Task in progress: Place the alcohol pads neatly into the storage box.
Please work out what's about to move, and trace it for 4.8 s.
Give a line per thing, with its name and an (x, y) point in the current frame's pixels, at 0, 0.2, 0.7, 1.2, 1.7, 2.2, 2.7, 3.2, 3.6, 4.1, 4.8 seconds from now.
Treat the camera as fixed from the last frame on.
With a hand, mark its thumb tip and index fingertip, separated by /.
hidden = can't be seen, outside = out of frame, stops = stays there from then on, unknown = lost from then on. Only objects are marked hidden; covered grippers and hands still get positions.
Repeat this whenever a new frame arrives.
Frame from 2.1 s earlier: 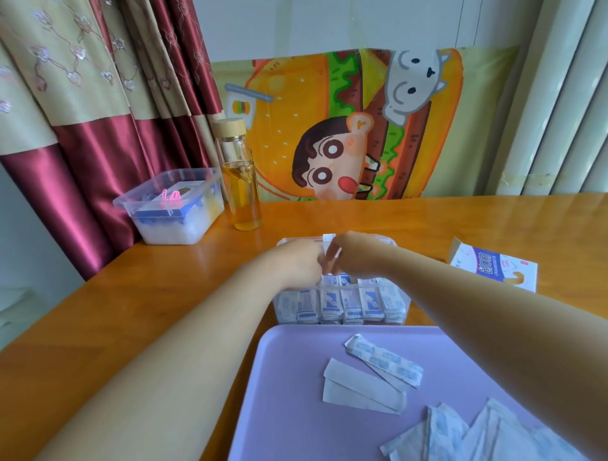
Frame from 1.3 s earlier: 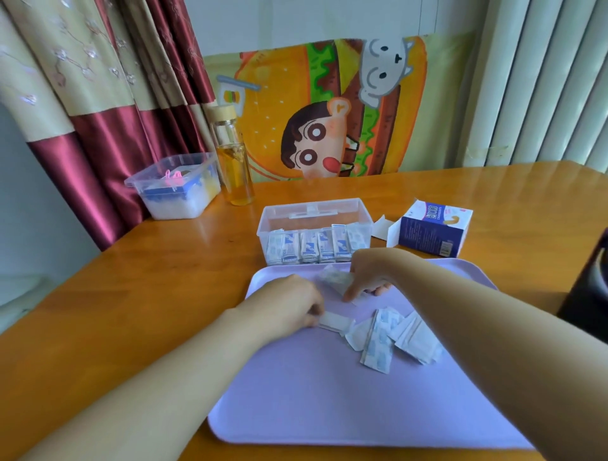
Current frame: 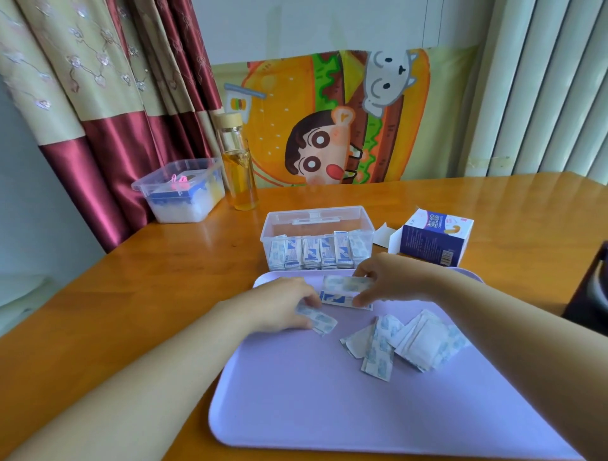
stack of pale patterned pads: (317, 318) (302, 323) (300, 327) (320, 314) (321, 317) (322, 317) (328, 318) (258, 304) (274, 316) (295, 340) (281, 333)
fanned bunch of mixed white pads: (425, 340) (425, 340) (425, 340) (425, 340) (414, 344) (407, 334) (376, 291) (307, 298) (308, 291) (315, 306) (315, 298)
left hand: (315, 320)/(321, 303) (311, 328)/(310, 314) (312, 335)/(305, 318) (340, 291)/(357, 297) (323, 275)/(345, 285) (331, 280)/(349, 283) (360, 287)/(365, 284) (289, 294)/(287, 288) (286, 287)/(290, 288) (298, 300)/(312, 297) (269, 289)/(296, 290)
right hand: (351, 301)/(353, 286) (370, 312)/(363, 297) (375, 290)/(368, 282) (350, 289)/(359, 280) (461, 368)/(397, 327) (427, 327)/(398, 321) (376, 304)/(370, 292) (307, 288)/(302, 297) (304, 296)/(296, 288) (309, 298)/(300, 296) (303, 307)/(300, 294)

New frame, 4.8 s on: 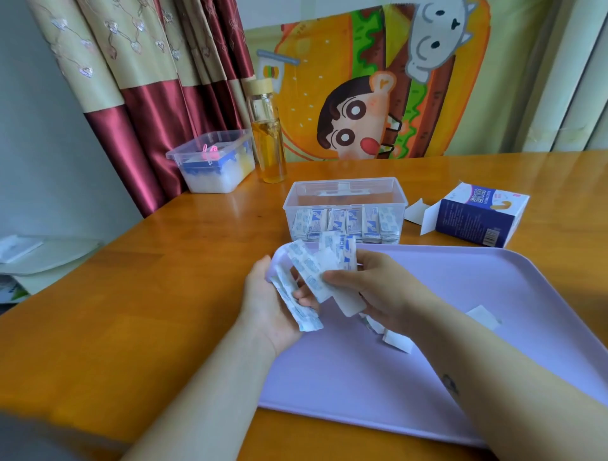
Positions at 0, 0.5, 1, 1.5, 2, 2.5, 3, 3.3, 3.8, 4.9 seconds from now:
stack of pale patterned pads: (296, 301) (288, 302) (293, 295) (294, 294) (308, 304) (292, 299) (291, 299) (296, 298) (298, 303) (295, 288)
fanned bunch of mixed white pads: (334, 269) (340, 261) (333, 267) (324, 264) (330, 268) (370, 241) (362, 247) hidden hidden hidden
left hand: (286, 255)/(313, 258) (291, 253)/(295, 254) (315, 257)/(315, 254) (280, 245)/(303, 245) (313, 258)/(334, 252) (296, 257)/(298, 255) (295, 256)/(295, 253) (298, 258)/(302, 258) (307, 260)/(304, 258) (327, 269)/(323, 262)
right hand: (320, 276)/(318, 263) (329, 263)/(324, 261) (323, 259)/(314, 257) (324, 266)/(314, 271) (324, 260)/(315, 269) (370, 247)/(376, 251) (378, 237)/(377, 240) (401, 314)/(375, 303) (408, 335)/(405, 313) (364, 255)/(344, 247)

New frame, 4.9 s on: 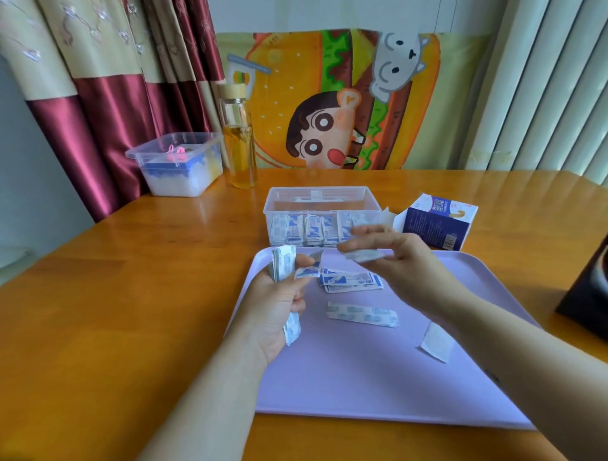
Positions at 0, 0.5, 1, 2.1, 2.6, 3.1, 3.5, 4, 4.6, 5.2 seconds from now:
stack of pale patterned pads: (286, 290) (291, 291) (291, 307) (305, 297) (341, 305) (327, 304) (283, 301) (274, 305) (320, 317) (334, 289)
single white wrapped pad: (438, 341) (438, 341) (438, 341) (438, 341) (438, 341) (448, 342) (448, 339) (349, 272) hidden hidden
left hand: (316, 271)/(314, 264) (322, 272)/(328, 269) (296, 238)/(314, 246) (299, 244)/(306, 260) (338, 255)/(342, 254) (326, 255)/(315, 256) (277, 245)/(285, 254) (266, 259)/(269, 263) (328, 270)/(343, 263) (359, 280)/(376, 273)
right hand: (351, 257)/(335, 250) (365, 257)/(341, 250) (325, 269)/(334, 286) (393, 259)/(395, 266) (361, 264)/(364, 268) (443, 346)/(428, 323) (442, 344)/(436, 318) (337, 284)/(341, 264) (319, 370)/(306, 234) (321, 350)/(308, 200)

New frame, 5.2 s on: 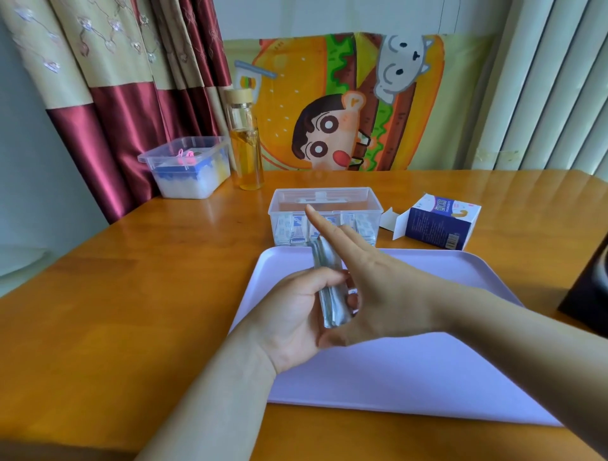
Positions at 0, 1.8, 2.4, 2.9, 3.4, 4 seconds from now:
stack of pale patterned pads: (330, 283) (281, 204) (281, 222) stops
left hand: (355, 276)/(372, 269) (281, 206)/(285, 203) (278, 201)/(281, 197) (316, 269)/(315, 258) (313, 289)/(306, 285) (320, 259)/(331, 254)
right hand: (319, 342)/(306, 200) (283, 218)/(286, 218) (291, 192)/(291, 197) (343, 292)/(340, 265) (354, 295)/(357, 276) (349, 291)/(337, 267)

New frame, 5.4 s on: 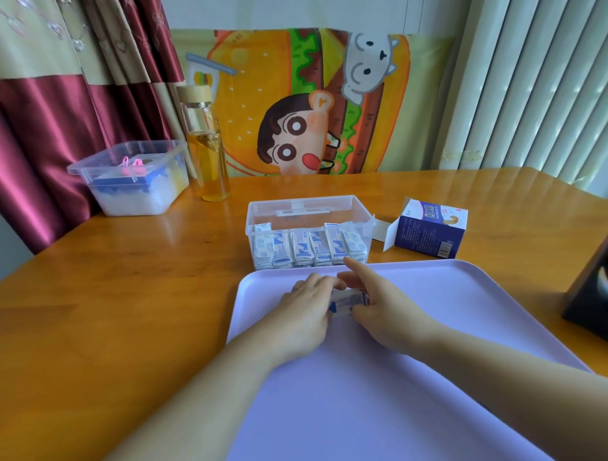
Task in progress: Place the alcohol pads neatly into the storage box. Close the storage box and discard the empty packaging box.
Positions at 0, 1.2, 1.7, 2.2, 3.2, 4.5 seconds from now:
clear plastic storage box with hinged lid: (310, 234) (310, 234) (310, 234) (313, 238) (308, 233) (317, 194)
small stack of blue and white pads: (348, 301) (285, 215) (276, 231) (275, 244) hidden hidden
left hand: (328, 301)/(345, 279) (253, 260)/(263, 225) (255, 262)/(260, 225) (256, 264)/(265, 221) (262, 261)/(249, 224) (261, 257)/(257, 208)
right hand: (358, 302)/(339, 254) (293, 227)/(294, 222) (282, 229)/(290, 226) (338, 178)/(356, 196) (322, 210)/(314, 180) (381, 205)/(395, 175)

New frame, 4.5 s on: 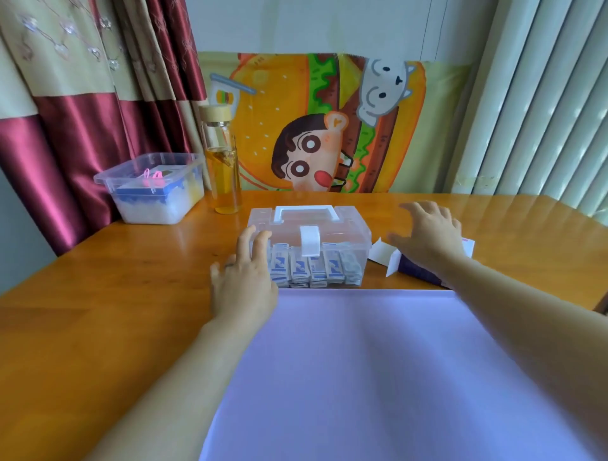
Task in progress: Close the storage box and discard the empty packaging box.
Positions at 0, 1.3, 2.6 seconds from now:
blue and white cardboard packaging box: (426, 266) (264, 284) outside
left hand: (264, 274)/(263, 227) (254, 310)/(229, 215) outside
right hand: (386, 230)/(402, 201) (239, 332)/(244, 250) outside

